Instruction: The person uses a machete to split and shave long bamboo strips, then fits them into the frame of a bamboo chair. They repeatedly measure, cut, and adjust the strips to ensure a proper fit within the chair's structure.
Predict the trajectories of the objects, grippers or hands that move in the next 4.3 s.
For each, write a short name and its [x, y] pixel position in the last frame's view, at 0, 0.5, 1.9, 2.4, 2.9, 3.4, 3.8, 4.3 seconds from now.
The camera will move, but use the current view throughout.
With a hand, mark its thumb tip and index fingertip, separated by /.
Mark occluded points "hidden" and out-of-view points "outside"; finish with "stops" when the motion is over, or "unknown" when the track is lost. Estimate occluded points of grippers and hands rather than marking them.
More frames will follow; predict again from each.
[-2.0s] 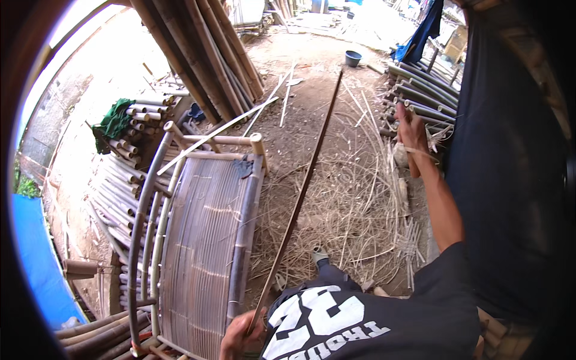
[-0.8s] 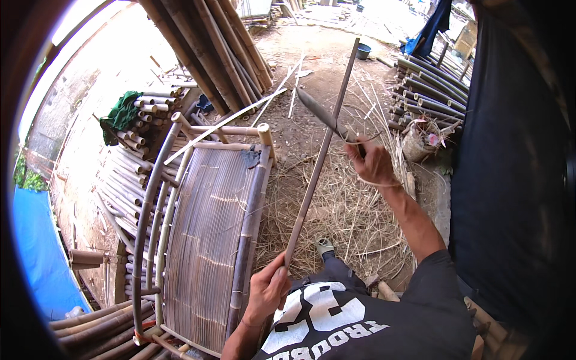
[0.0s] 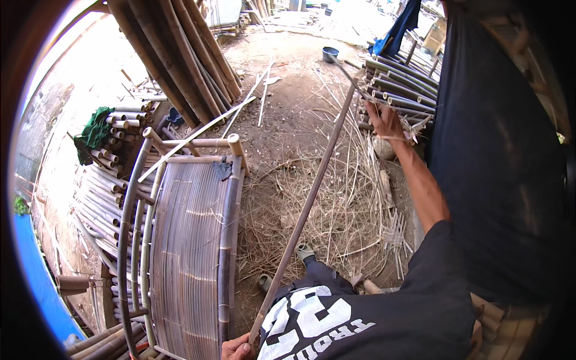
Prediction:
machete with wooden handle: [357, 88] hidden [164, 157] [135, 168] [134, 171] [131, 174] [181, 128] [265, 206]
long narrow dark bamboo strip: [306, 209] [229, 203] [151, 255] [138, 259] [136, 258] [132, 204] [137, 213] [156, 213]
left hand: [250, 343]/[258, 331] [232, 306]/[221, 291] [150, 297]/[151, 291] [146, 300]/[147, 296] [142, 303]/[146, 299] [132, 210]/[137, 217] [135, 213]/[138, 224] [153, 215]/[155, 226]
right hand: [368, 102]/[371, 115] [371, 176]/[377, 176] [162, 160]/[165, 158] [132, 171]/[137, 168] [130, 171]/[134, 170] [130, 180]/[134, 181] [180, 133]/[181, 134] [264, 210]/[266, 211]

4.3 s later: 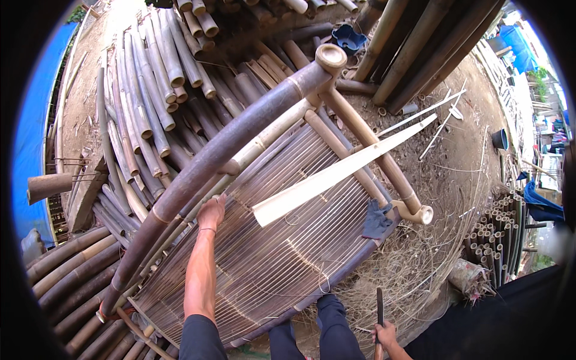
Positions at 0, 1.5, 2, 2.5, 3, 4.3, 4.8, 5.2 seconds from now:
machete with wooden handle: [380, 319] [343, 179] [266, 153] [302, 147] [284, 139] [355, 133] [350, 178] [334, 130]
long narrow dark bamboo strip: [229, 188] [221, 195] [216, 198] [228, 192] [232, 187] [229, 189] [226, 193] [224, 199]
left hand: [223, 195]/[215, 204] [213, 217]/[198, 205] [200, 211]/[198, 218] [227, 225]/[211, 209] [228, 229]/[210, 210] [233, 230]/[207, 210] [238, 225]/[212, 207] [221, 209]/[203, 205]
right hand: [376, 325]/[376, 325] [334, 188]/[338, 173] [273, 136]/[274, 138] [297, 141]/[294, 146] [297, 127]/[286, 131] [338, 151]/[344, 146] [362, 195]/[360, 171] [344, 141]/[348, 132]

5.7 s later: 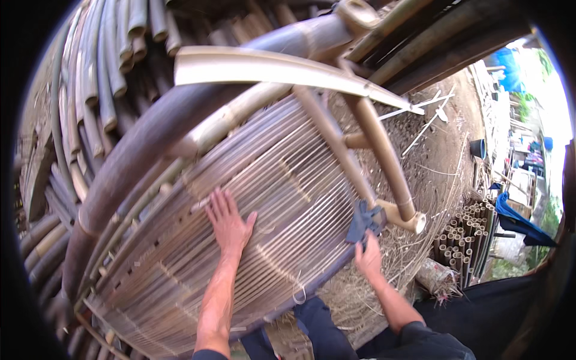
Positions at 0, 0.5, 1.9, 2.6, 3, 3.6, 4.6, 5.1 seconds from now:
machete with wooden handle: [364, 238] [331, 209] [331, 209] [331, 209] [331, 209] [356, 256] [83, 302] [88, 303]
left hand: [252, 211]/[224, 191] [238, 200]/[219, 181] [271, 243]/[258, 221] [191, 194]/[170, 182] [195, 191]/[174, 179] [181, 309]/[173, 309] [128, 351]/[131, 353] [127, 350]/[129, 352]
right hand: [356, 244]/[368, 231] [317, 204]/[335, 181] [290, 180]/[306, 156] [247, 123]/[258, 105] [296, 185]/[311, 160] [347, 266]/[355, 254] [84, 305]/[82, 296] [93, 307]/[88, 297]

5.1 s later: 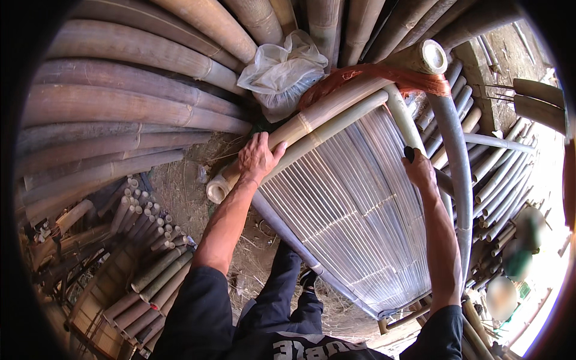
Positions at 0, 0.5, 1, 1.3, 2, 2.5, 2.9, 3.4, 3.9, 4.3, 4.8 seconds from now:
machete with wooden handle: [409, 154] [370, 189] [358, 165] [356, 161] [348, 157] [360, 153] [333, 197] [337, 202] [341, 316] [324, 333] [304, 328]
left hand: [282, 144]/[266, 137] [279, 142]/[261, 136] [276, 143]/[260, 132] [276, 142]/[260, 134] [275, 144]/[259, 135] [276, 145]/[260, 135] [281, 141]/[263, 135] [279, 137]/[264, 124] [242, 292]/[236, 289] [248, 307]/[243, 301] [339, 280]/[344, 271]
right hand: [403, 159]/[412, 155] [350, 208]/[365, 209] [345, 187]/[355, 191] [341, 183]/[350, 187] [334, 177]/[343, 182] [344, 170]/[350, 177] [324, 217]/[333, 218] [329, 228]/[339, 227] [331, 325]/[333, 325] [314, 337]/[310, 339] [296, 328]/[293, 328]

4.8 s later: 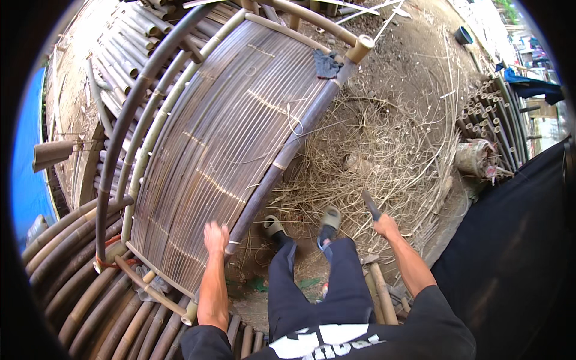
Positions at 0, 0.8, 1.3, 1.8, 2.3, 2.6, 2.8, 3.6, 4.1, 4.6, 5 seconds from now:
machete with wooden handle: [373, 208] [375, 210] [433, 155] [354, 199] [351, 226] [317, 251] [383, 236] [369, 268] [392, 222] [404, 217] [421, 142]
pile of thin bamboo shavings: [364, 162] [392, 163] [424, 162] [414, 163] [409, 189] [406, 190] [409, 192] [414, 173] [417, 173] [423, 142] [416, 133]
left hand: [227, 228]/[218, 225] [295, 133]/[281, 118] [293, 134]/[279, 118] [296, 133]/[281, 117] [300, 129]/[282, 114] [297, 127]/[279, 112] [291, 126]/[275, 111] [277, 124]/[260, 108] [288, 122]/[272, 109] [355, 159]/[341, 139] [365, 144]/[351, 129]
right hand: [373, 222]/[380, 219] [388, 222]/[383, 212] [432, 164]/[435, 167] [364, 217]/[364, 205] [361, 246]/[362, 237] [327, 256]/[324, 255] [391, 237]/[391, 239] [365, 271]/[360, 273] [391, 212]/[388, 222] [399, 213]/[398, 213] [416, 138]/[415, 138]

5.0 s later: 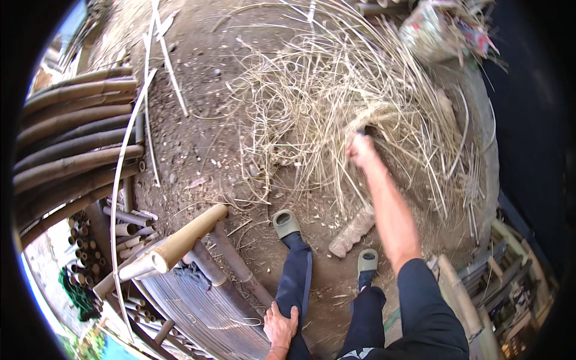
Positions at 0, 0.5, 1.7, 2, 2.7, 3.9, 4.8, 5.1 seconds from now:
machete with wooden handle: [363, 131] [290, 190] [454, 220] hidden hidden [275, 227] hidden hidden
wide split bamboo strip with pale inner face: [114, 198] [114, 198] [114, 198] [114, 198] [111, 251] [148, 280] stops
pile of thin bamboo shavings: [347, 108] [304, 72] [363, 84] stops
left hand: [295, 309]/[273, 304] [303, 301]/[285, 300] [319, 295]/[298, 295] [325, 295]/[303, 292] [134, 314]/[119, 315] [166, 307]/[170, 306] [159, 285]/[151, 287] [158, 276]/[148, 276]
right hand: [352, 137]/[351, 139] [299, 208]/[303, 206] [449, 224]/[449, 227] [453, 228]/[448, 230] [433, 232]/[436, 231] [275, 243]/[280, 227] [249, 280]/[261, 265] [259, 289]/[273, 274]

